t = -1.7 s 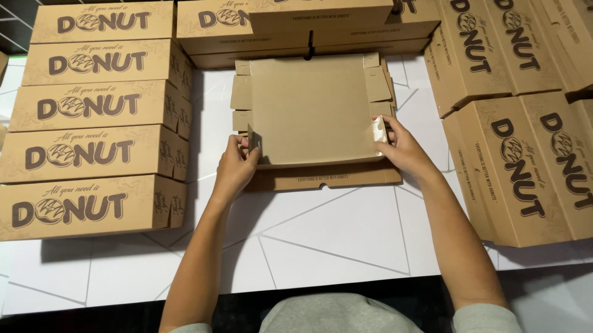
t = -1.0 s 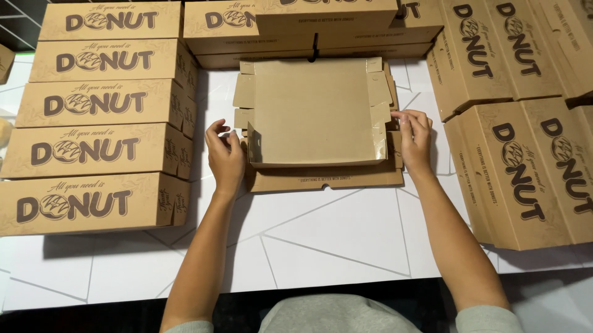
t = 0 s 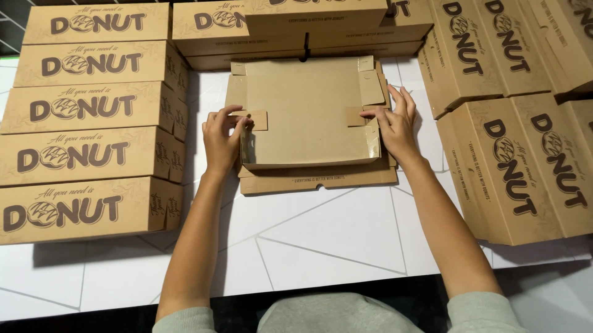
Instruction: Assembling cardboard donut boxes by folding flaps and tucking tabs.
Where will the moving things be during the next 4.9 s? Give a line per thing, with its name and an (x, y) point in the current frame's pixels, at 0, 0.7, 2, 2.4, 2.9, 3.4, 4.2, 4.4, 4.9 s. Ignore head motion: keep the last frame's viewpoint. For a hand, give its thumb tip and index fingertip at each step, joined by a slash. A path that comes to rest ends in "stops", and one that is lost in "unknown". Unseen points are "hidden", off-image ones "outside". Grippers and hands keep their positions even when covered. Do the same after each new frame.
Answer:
brown cardboard donut box: (307, 113) (309, 113) (315, 114) (312, 111) (315, 116) (315, 124) (313, 116) (308, 108) (311, 108)
left hand: (245, 117)/(241, 108) (258, 118)/(236, 106) (262, 108)/(260, 115) (250, 102)/(249, 101) (250, 117)/(249, 120) (260, 104)/(260, 104) (254, 108)/(259, 122) (239, 105)/(249, 122) (248, 117)/(250, 118)
right hand: (376, 108)/(362, 116) (358, 115)/(382, 93) (376, 98)/(373, 106) (372, 96)/(358, 97) (377, 98)/(376, 95) (366, 98)/(370, 101) (375, 100)/(374, 99) (374, 95)/(373, 105) (374, 100)/(374, 110)

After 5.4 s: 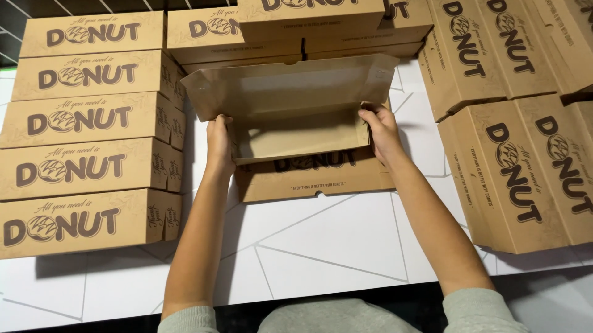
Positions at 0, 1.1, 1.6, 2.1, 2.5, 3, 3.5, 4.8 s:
brown cardboard donut box: (296, 113) (281, 114) (280, 114) (280, 115) (279, 113) (280, 113) (285, 110) (313, 106)
left hand: (231, 120)/(226, 116) (347, 123)/(344, 117) (341, 129)/(341, 125) (342, 127)/(342, 125) (343, 127)/(342, 124) (346, 129)/(343, 122) (346, 135)/(353, 122) (249, 126)/(244, 125)
right hand: (361, 109)/(360, 106) (346, 117)/(344, 127) (353, 112)/(357, 111) (351, 113)/(355, 111) (351, 114)/(353, 110) (352, 114)/(352, 111) (357, 114)/(358, 107) (337, 109)/(336, 100)

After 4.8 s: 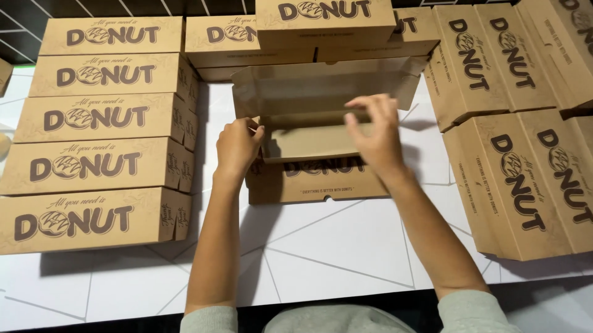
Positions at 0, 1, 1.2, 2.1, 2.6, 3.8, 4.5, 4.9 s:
brown cardboard donut box: (322, 113) (333, 114) (331, 114) (333, 117) (318, 111) (253, 119) (252, 117) (250, 113)
left hand: (260, 130)/(255, 129) (263, 135)/(260, 138) (264, 137)/(261, 141) (274, 140)/(267, 143) (249, 117)/(236, 133) (310, 132)/(304, 130) (318, 133)/(315, 131) (317, 131)/(313, 131)
right hand: (349, 115)/(348, 107) (285, 142)/(271, 126) (286, 142)/(271, 126) (288, 148)/(271, 129) (401, 89)/(419, 59) (333, 126)/(333, 117) (327, 131)/(328, 127) (329, 131)/(326, 121)

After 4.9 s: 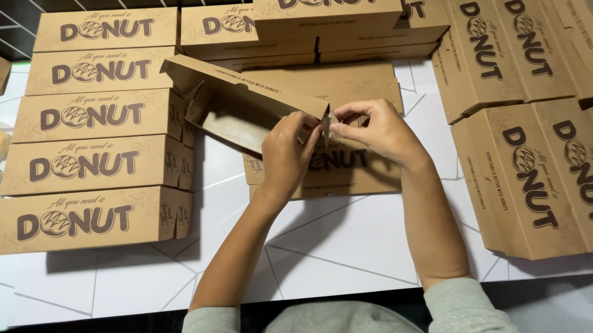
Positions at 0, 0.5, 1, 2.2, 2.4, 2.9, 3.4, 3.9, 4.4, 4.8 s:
brown cardboard donut box: (250, 109) (251, 108) (252, 111) (255, 107) (255, 112) (323, 116) (360, 108) (371, 106) stops
left hand: (320, 127)/(316, 127) (323, 128)/(317, 126) (323, 127)/(320, 127) (331, 143)/(327, 130) (326, 142)/(334, 122) (233, 120)/(228, 87) (279, 130)/(284, 119) (297, 127)/(300, 119) (302, 128)/(303, 119) (310, 131)/(305, 121)
right hand: (332, 127)/(330, 117) (332, 128)/(331, 118) (334, 130)/(332, 121) (332, 118)/(331, 128) (337, 138)/(335, 102) (407, 85)/(404, 63) (324, 112)/(331, 117) (312, 127)/(317, 112) (316, 122)/(315, 113) (319, 122)/(317, 115)

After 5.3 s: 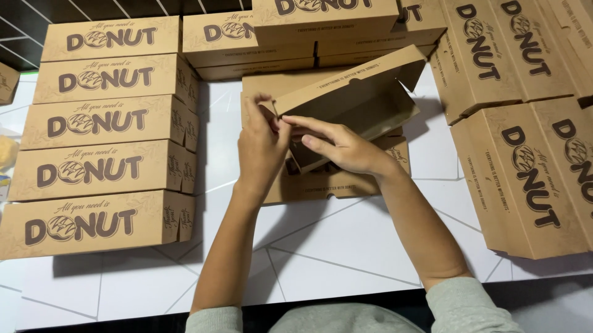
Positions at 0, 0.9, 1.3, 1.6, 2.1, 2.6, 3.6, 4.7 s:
brown cardboard donut box: (350, 109) (313, 118) (312, 119) (313, 119) (312, 120) (313, 119) (315, 122) (317, 128)
left hand: (278, 124)/(268, 100) (232, 114)/(233, 98) (231, 115)/(234, 98) (231, 118)/(233, 100) (231, 116)/(223, 86) (246, 120)/(239, 96) (284, 121)/(268, 104) (309, 130)/(301, 105)
right hand: (304, 137)/(284, 118) (397, 94)/(380, 73) (384, 102)/(376, 72) (394, 100)/(384, 72) (389, 99)/(379, 66) (374, 110)/(374, 77) (340, 113)/(348, 97) (320, 115)/(328, 97)

